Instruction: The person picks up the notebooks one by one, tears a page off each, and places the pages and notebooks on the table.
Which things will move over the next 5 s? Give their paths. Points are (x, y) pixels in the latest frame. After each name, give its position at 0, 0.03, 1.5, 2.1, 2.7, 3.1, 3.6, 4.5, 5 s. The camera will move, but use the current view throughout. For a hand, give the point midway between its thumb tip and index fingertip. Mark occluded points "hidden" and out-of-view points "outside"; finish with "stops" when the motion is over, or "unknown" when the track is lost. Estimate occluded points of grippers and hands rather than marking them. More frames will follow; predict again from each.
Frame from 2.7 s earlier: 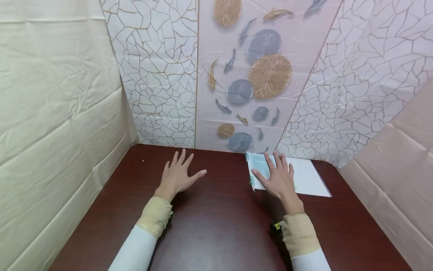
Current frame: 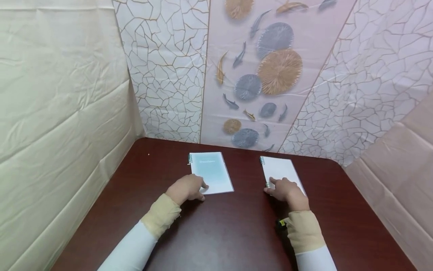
left hand: (211, 193) (210, 193) (229, 187) (225, 191) (223, 193) (224, 187) (226, 189) (226, 191) (225, 179)
right hand: (271, 182) (271, 182) (238, 154) (237, 155) (238, 155) (234, 165) (231, 169) (236, 164) (229, 164)

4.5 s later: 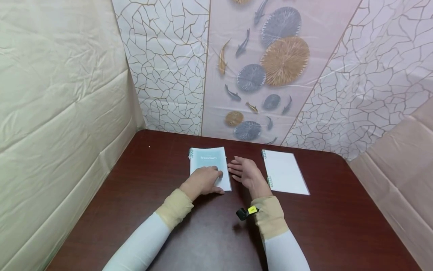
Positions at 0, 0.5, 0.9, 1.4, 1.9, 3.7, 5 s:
teal-covered ring notebook: (209, 168) (208, 167) (203, 167) (196, 172) (195, 170) (193, 169) (192, 168)
left hand: (227, 185) (226, 174) (216, 157) (207, 156) (189, 147) unknown
right hand: (238, 158) (231, 158) (219, 154) (213, 153) (215, 167) (218, 174) (222, 159)

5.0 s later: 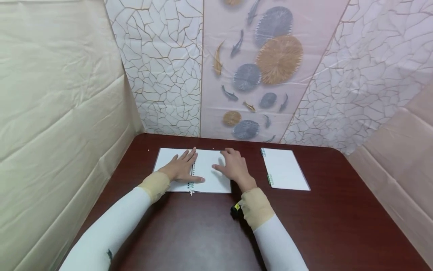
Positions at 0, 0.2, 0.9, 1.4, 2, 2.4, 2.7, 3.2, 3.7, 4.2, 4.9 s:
white hole-punched page: (212, 171) (212, 171) (210, 167) (210, 167) (211, 169) (211, 169) (211, 170) (212, 170) (214, 170) (215, 169) (227, 161)
right hand: (221, 159) (223, 155) (218, 148) (222, 148) (224, 153) (224, 153) (224, 152) (226, 161) (226, 170) (226, 171) (240, 161)

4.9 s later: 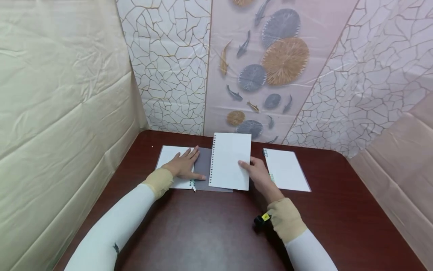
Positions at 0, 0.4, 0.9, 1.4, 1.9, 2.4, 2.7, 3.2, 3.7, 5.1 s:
white hole-punched page: (230, 160) (248, 158) (250, 165) (249, 170) stops
right hand: (243, 161) (260, 154) (263, 165) (263, 169) (255, 160) (218, 172) (218, 175) (218, 175) (218, 175) (218, 158)

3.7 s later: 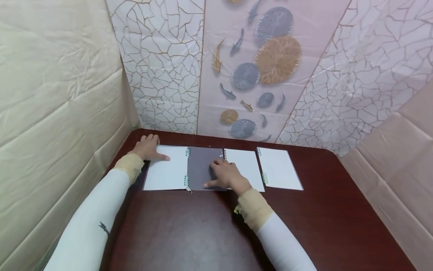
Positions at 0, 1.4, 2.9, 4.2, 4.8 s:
teal-covered ring notebook: (187, 167) (196, 167) (203, 168) stops
left hand: (168, 151) (198, 127) (202, 163) (215, 159) (244, 143)
right hand: (211, 174) (212, 157) (223, 168) (234, 158) (276, 145)

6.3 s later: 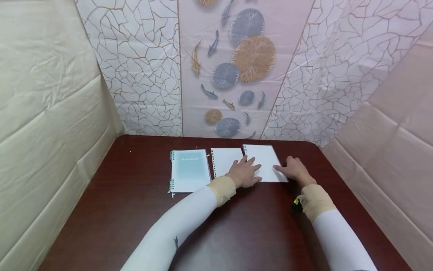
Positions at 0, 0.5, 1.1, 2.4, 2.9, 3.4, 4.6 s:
white notebook with translucent cover: (265, 163) (265, 163) (266, 162) (257, 163) (253, 162) (249, 164) (248, 163)
left hand: (264, 171) (263, 176) (264, 174) (239, 138) (233, 147) (222, 151) (240, 155)
right hand: (284, 163) (284, 167) (285, 163) (241, 153) (240, 154) (263, 146) (273, 160)

